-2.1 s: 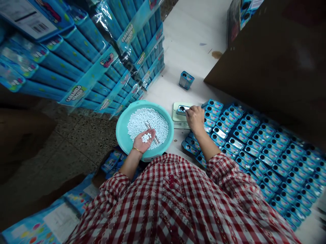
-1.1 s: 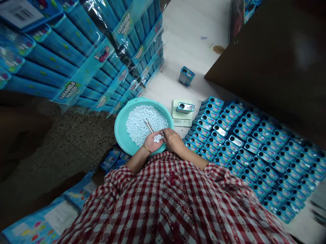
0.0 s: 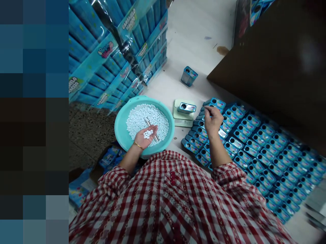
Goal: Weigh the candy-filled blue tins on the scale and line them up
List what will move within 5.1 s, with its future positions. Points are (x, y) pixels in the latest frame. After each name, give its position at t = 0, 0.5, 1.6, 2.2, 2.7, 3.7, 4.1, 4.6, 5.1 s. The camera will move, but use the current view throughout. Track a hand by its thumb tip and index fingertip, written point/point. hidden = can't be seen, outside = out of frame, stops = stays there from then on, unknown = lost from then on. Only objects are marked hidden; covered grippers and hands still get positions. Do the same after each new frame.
blue candy tin: (187, 108) (187, 108) (185, 81) (184, 80) (187, 81) stops
blue candy tin: hidden hidden hidden hidden (229, 107) (183, 109) (186, 109) stops
handful of white candies: (148, 134) (143, 135) (139, 136) (140, 135) (146, 136) (152, 137) (151, 142) (152, 143) (157, 139)
left hand: (149, 129)/(153, 124) (144, 130)/(147, 126) (139, 131)/(141, 127) (140, 130)/(142, 127) (147, 130)/(148, 130) (153, 132)/(155, 129) (153, 135)/(156, 133) (155, 136)/(158, 133) (159, 133)/(161, 130)
right hand: (207, 109)/(203, 107) (192, 111)/(190, 106) (179, 99)/(177, 96) (185, 77)/(182, 77) (225, 107)/(225, 102) (185, 108)/(183, 108) (154, 143)/(152, 140) (157, 143)/(154, 141) (160, 139)/(157, 137)

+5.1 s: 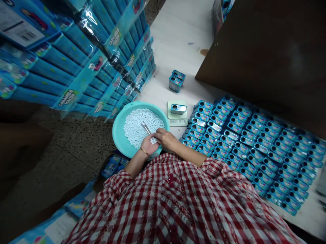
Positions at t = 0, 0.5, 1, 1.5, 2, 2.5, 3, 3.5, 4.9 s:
blue candy tin: (178, 108) (178, 108) (178, 108) (175, 106) (171, 86) stops
blue candy tin: hidden hidden hidden hidden hidden (198, 102) (180, 110) stops
handful of white candies: (154, 140) (156, 134) (155, 139) (147, 139) (143, 138) (147, 140) (149, 141) (152, 145) (154, 142)
left hand: (155, 134)/(156, 132) (158, 129)/(162, 125) (156, 133)/(158, 132) (148, 134)/(150, 133) (145, 134)/(146, 133) (149, 135)/(150, 134) (150, 136)/(152, 134) (153, 138)/(154, 137) (155, 134)/(158, 132)
right hand: (156, 139)/(153, 138) (174, 112)/(171, 110) (164, 129)/(161, 126) (178, 108)/(176, 101) (179, 92)/(178, 87) (203, 99)/(201, 100) (168, 120)/(165, 118) (156, 142)/(154, 143) (158, 141)/(156, 140)

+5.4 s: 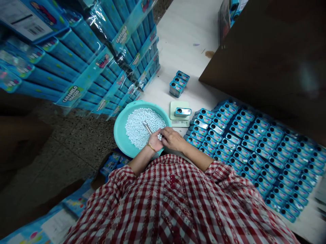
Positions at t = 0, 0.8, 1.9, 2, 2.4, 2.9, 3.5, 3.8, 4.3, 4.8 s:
blue candy tin: (183, 112) (183, 112) (183, 112) (183, 112) (183, 112) (183, 112) (183, 112) (183, 112) (181, 111) (176, 103)
handful of white candies: (159, 137) (164, 124) (158, 140) (159, 139) (160, 136) (159, 141) (162, 135) (160, 140) (151, 139) (148, 137)
left hand: (161, 129)/(166, 127) (164, 118)/(169, 116) (158, 134)/(160, 132) (158, 133)/(162, 131) (159, 130)/(164, 128) (160, 134)/(166, 131) (162, 128)/(168, 127) (160, 133)/(163, 133) (152, 133)/(155, 133) (150, 132)/(152, 130)
right hand: (162, 139)/(160, 135) (176, 117)/(174, 115) (161, 140)/(158, 139) (164, 135)/(161, 133) (179, 115)/(175, 111) (163, 142)/(159, 141) (180, 110)/(178, 110) (166, 136)/(163, 130) (184, 117)/(186, 105) (179, 108)/(178, 101)

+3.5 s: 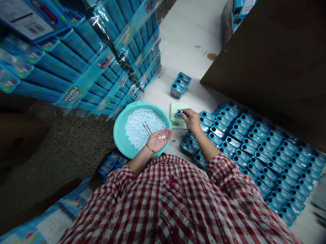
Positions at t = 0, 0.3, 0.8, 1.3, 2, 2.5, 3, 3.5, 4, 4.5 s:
blue candy tin: (182, 113) (182, 113) (183, 114) (178, 105) (176, 114) (172, 94) (175, 95) stops
turquoise basin of white candies: (143, 130) (143, 130) (143, 130) (143, 130) (143, 130) (143, 130) (143, 132) (143, 133) (278, 164) (295, 186)
handful of white candies: (162, 137) (160, 142) (151, 140) (148, 138) hidden hidden hidden hidden hidden hidden
left hand: (162, 130)/(168, 128) (160, 135)/(164, 134) (152, 134)/(155, 134) (151, 134)/(152, 132) (171, 106)/(172, 103) (153, 117)/(153, 115) unknown
right hand: (182, 113)/(180, 112) (167, 138)/(164, 132) (185, 119)/(187, 107) (180, 110)/(180, 103) (178, 118)/(178, 113) (173, 97)/(175, 90) (184, 140)/(183, 138) (167, 146)/(168, 148) (261, 192)/(269, 186) (268, 208)/(256, 200)

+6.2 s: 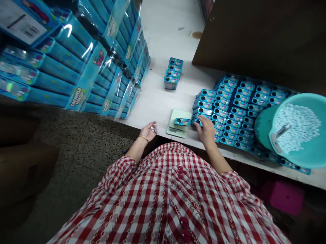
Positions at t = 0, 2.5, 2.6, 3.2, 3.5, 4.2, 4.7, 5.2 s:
left hand: (154, 123)/(156, 122) (173, 115)/(172, 114) (168, 112)/(167, 112) (162, 116)/(161, 116) (160, 118)/(160, 118) stops

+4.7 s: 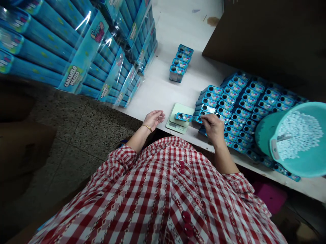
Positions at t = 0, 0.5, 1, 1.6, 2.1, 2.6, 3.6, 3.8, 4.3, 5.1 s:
blue candy tin: (183, 117) (183, 117) (183, 117) (181, 112) (175, 78) stops
blue candy tin: hidden hidden hidden hidden (200, 119) (198, 119) (185, 117) stops
left hand: (163, 112)/(162, 112) (161, 112)/(160, 112) (162, 110)/(161, 111) (147, 112)/(146, 112) (146, 112)/(146, 112) (167, 116)/(166, 116) (160, 113)/(159, 113) (159, 113)/(158, 113) (159, 112)/(157, 113) (163, 111)/(162, 112)
right hand: (203, 118)/(199, 118) (187, 118)/(182, 118) (207, 124)/(206, 114) (184, 113)/(183, 106) (196, 94)/(195, 89) (200, 124)/(196, 123) (192, 120)/(193, 111) (187, 121)/(188, 112) (274, 127)/(271, 134) (184, 116)/(183, 115)

